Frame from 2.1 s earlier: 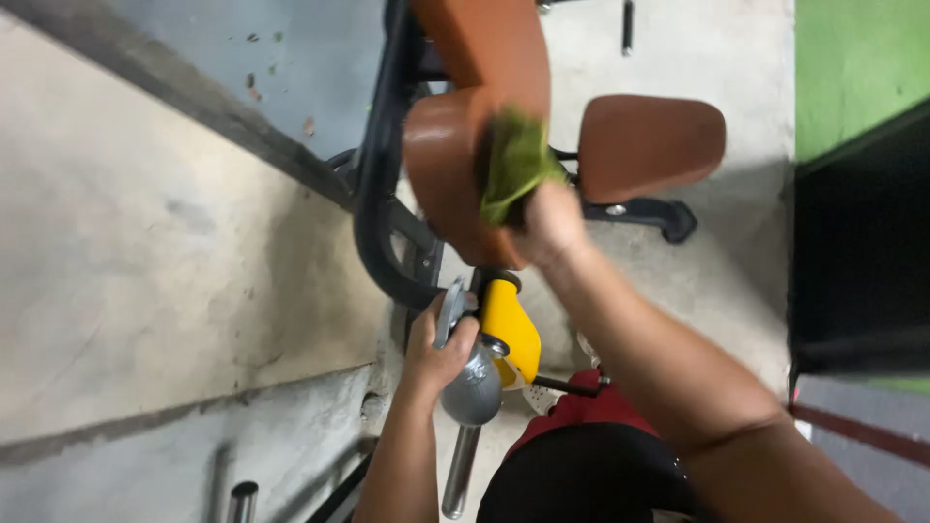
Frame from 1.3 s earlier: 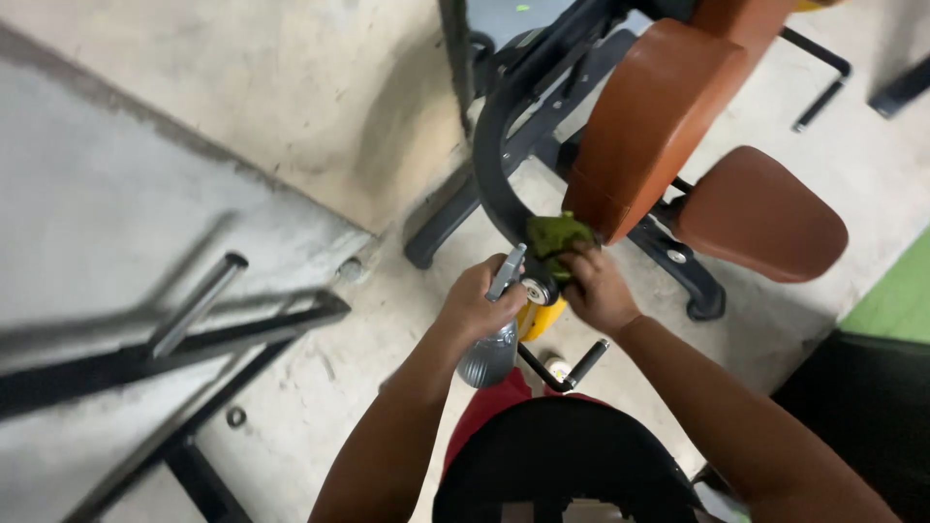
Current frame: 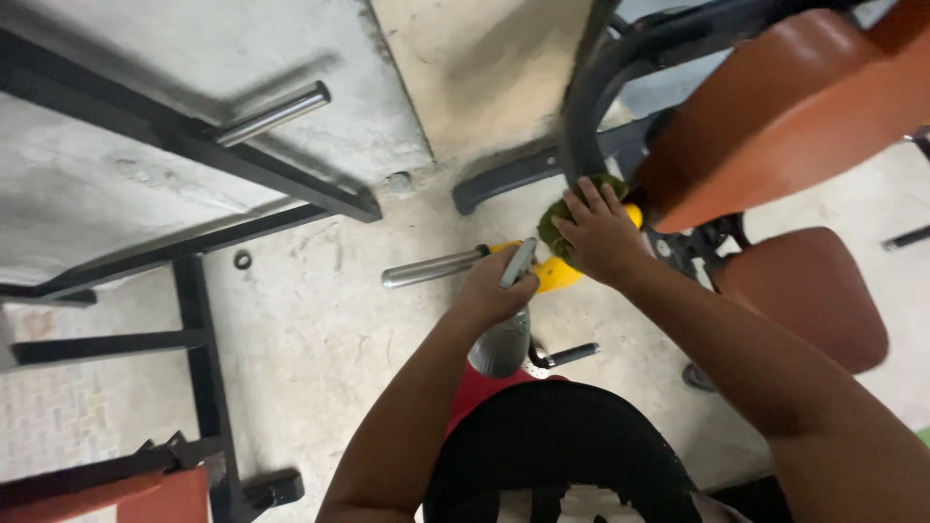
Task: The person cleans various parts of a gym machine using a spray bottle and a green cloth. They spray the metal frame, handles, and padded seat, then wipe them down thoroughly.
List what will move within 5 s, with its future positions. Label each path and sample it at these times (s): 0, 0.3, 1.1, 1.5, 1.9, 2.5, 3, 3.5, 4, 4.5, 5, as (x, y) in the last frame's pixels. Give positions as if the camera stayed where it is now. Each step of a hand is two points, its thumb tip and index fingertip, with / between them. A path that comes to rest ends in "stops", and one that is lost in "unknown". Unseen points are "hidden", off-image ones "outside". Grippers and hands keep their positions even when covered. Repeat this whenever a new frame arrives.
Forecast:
grey spray bottle: (504, 323) (504, 337) (505, 336) (506, 328) (506, 320) (489, 291) (455, 270) (428, 247) (436, 235) (444, 247) (442, 242)
green cloth: (575, 212) (577, 230) (591, 222) (582, 241) (599, 135) (584, 153) (559, 291) (609, 166) (550, 226) (534, 257) (649, 172)
left hand: (531, 276)/(530, 257) (540, 293)/(531, 279) (541, 301)/(534, 290) (543, 290)/(537, 279) (541, 276)/(537, 262) (528, 254)/(536, 239) (500, 252)/(514, 239) (467, 224)/(480, 210) (475, 209)/(490, 198) (484, 228)/(503, 217) (482, 219)/(500, 206)
right hand: (567, 245)/(558, 220) (567, 247)/(574, 240) (573, 260)/(570, 232) (593, 281)/(593, 268) (610, 168)/(610, 134) (578, 170)/(593, 147) (526, 325)/(541, 293) (618, 159)/(643, 168) (523, 269)/(536, 252) (497, 310)/(529, 252) (620, 172)/(649, 180)

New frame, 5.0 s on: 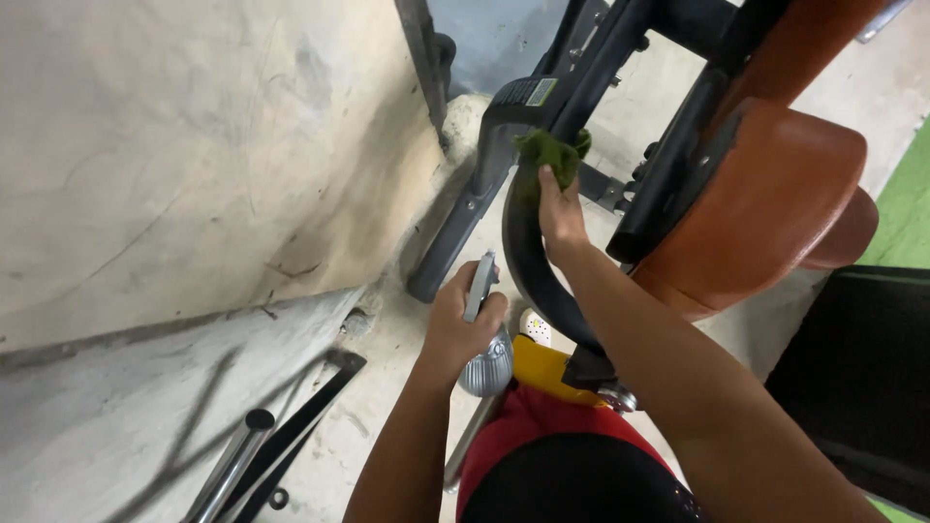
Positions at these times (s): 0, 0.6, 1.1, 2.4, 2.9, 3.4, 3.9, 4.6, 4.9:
grey spray bottle: (484, 346) (487, 331) (480, 321) (452, 375) (441, 394) (454, 434) (465, 497) outside outside
green cloth: (552, 154) (525, 198) (537, 262) (579, 78) (534, 115) (508, 274) (508, 177) (450, 332) (423, 371)
left hand: (497, 296)/(495, 274) (494, 283)/(496, 258) (495, 272)/(494, 248) (462, 321)/(466, 296) (442, 340)/(441, 315) (459, 375)/(457, 349) (461, 436)/(455, 411) outside/(375, 515) outside
right hand: (537, 171)/(555, 160) (536, 179)/(509, 183) (539, 245)/(532, 255) (545, 109)/(591, 63) (513, 157)/(530, 113) (522, 327)/(505, 295) (500, 244)/(487, 218) (489, 363)/(490, 354) (424, 387)/(403, 362)

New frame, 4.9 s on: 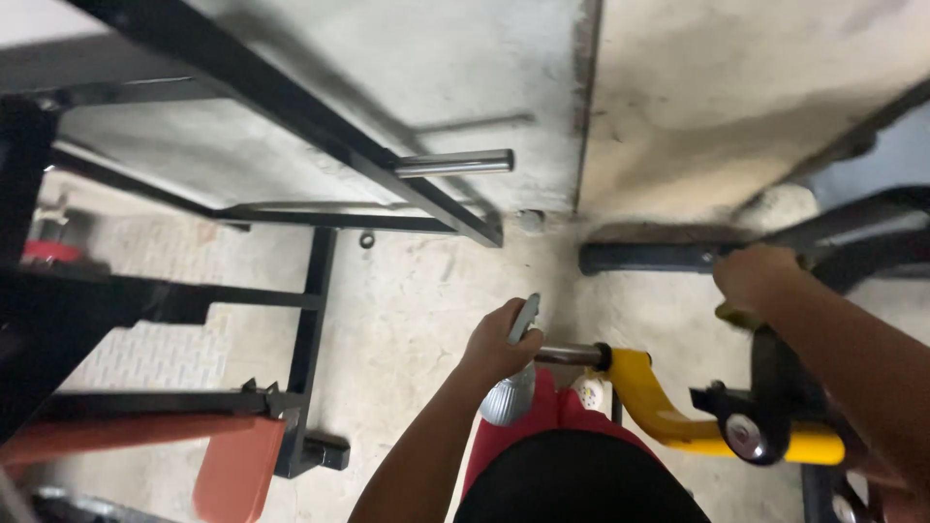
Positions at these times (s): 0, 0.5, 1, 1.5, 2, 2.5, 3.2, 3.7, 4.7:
grey spray bottle: (510, 378) (447, 302) (410, 245) (388, 198) (418, 163) (479, 172) (467, 188) (448, 198) (465, 187)
green cloth: (738, 309) (472, 180) (463, 128) (465, 114) (503, 127) (509, 131) (507, 135) (501, 132) (490, 126)
left hand: (535, 332)/(532, 313) (454, 248)/(454, 239) (418, 190)/(414, 184) (387, 146)/(388, 143) (409, 118)/(405, 117) (473, 137)/(458, 131) (471, 153)/(460, 148) (454, 161)/(441, 157) (469, 156)/(458, 146)
right hand: (725, 316)/(735, 285) (481, 183)/(482, 171) (466, 141)/(468, 119) (481, 110)/(484, 100) (508, 135)/(511, 128) (528, 142)/(503, 118) (536, 151)/(506, 123) (454, 148)/(455, 133) (501, 129)/(501, 116)

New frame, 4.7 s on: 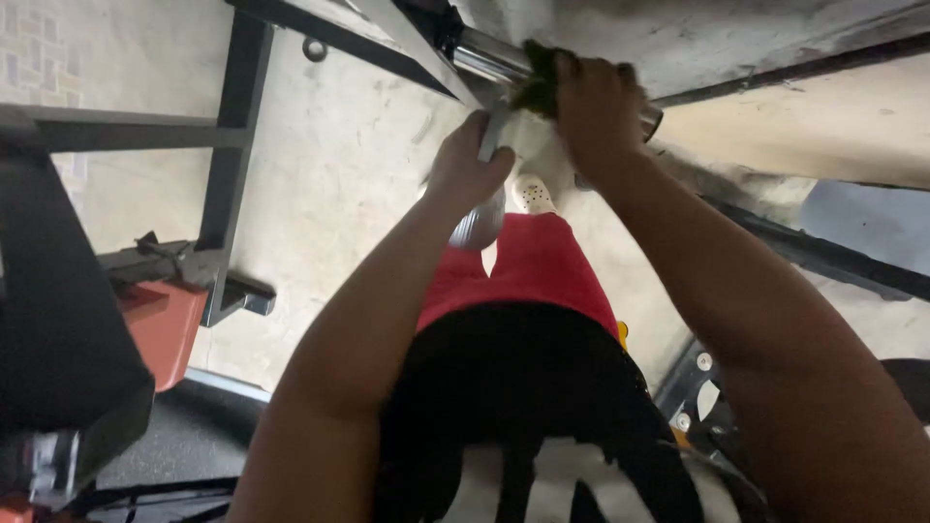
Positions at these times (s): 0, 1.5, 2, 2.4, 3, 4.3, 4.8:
grey spray bottle: (480, 203) (464, 228) (462, 237) (440, 244) (282, 360) (61, 392) (77, 338)
green cloth: (549, 80) (561, 108) (500, 62) (569, 156) outside hidden hidden
left hand: (503, 157)/(487, 116) (475, 173)/(468, 147) (477, 184)/(466, 156) (447, 184)/(413, 147) (231, 296)/(195, 238) outside outside
right hand: (564, 95)/(574, 70) (571, 172)/(534, 133) (507, 113)/(488, 98) (584, 189)/(561, 178) unknown

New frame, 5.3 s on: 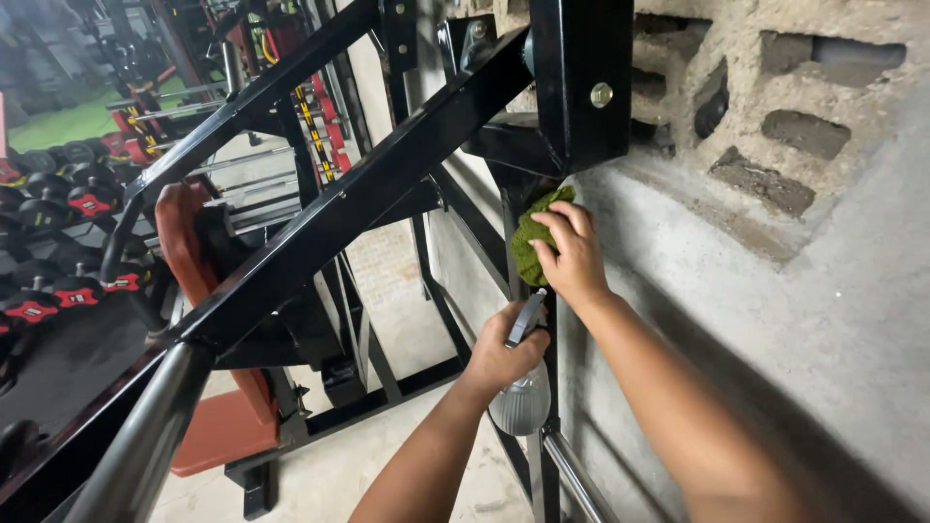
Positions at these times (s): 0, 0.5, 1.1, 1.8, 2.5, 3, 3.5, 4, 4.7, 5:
grey spray bottle: (520, 381) (522, 387) (524, 346) (521, 341) (536, 341) (527, 374) (541, 433) (549, 470) outside outside
green cloth: (538, 235) (552, 256) (565, 252) (559, 267) (580, 299) (575, 299) (590, 325) (588, 330) (561, 431) (587, 464)
left hand: (541, 334)/(544, 315) (545, 345)/(542, 325) (541, 292)/(536, 276) (538, 284)/(530, 276) (564, 281)/(549, 270) (548, 320)/(542, 308) (567, 385)/(561, 370) (572, 423)/(561, 401) (561, 505)/(544, 473) (569, 509)/(547, 478)
right hand: (536, 241)/(537, 217) (551, 257)/(554, 235) (564, 265)/(560, 237) (565, 280)/(561, 252) (572, 318)/(574, 292) (556, 332)/(556, 304) (589, 334)/(598, 312) (586, 326)/(606, 307) (563, 424)/(587, 411) (572, 477)/(586, 450)

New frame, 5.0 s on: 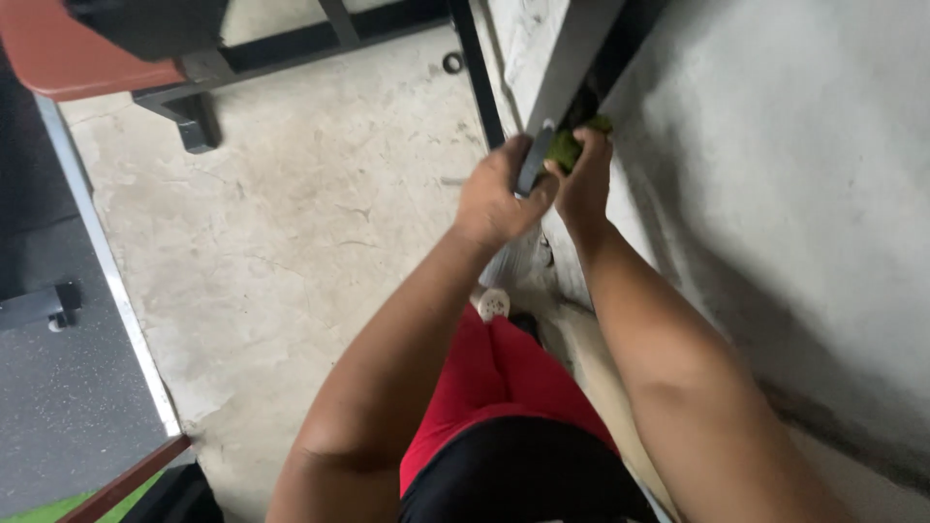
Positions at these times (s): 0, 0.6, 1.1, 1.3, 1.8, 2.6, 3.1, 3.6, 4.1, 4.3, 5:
grey spray bottle: (514, 235) (515, 180) (576, 103) (590, 72) outside outside outside outside outside outside outside
green cloth: (575, 142) outside outside outside outside hidden outside outside hidden hidden hidden
left hand: (552, 179)/(532, 142) (562, 99)/(544, 65) outside outside outside outside outside outside outside outside unknown
right hand: (552, 155)/(581, 126) outside outside outside outside unknown

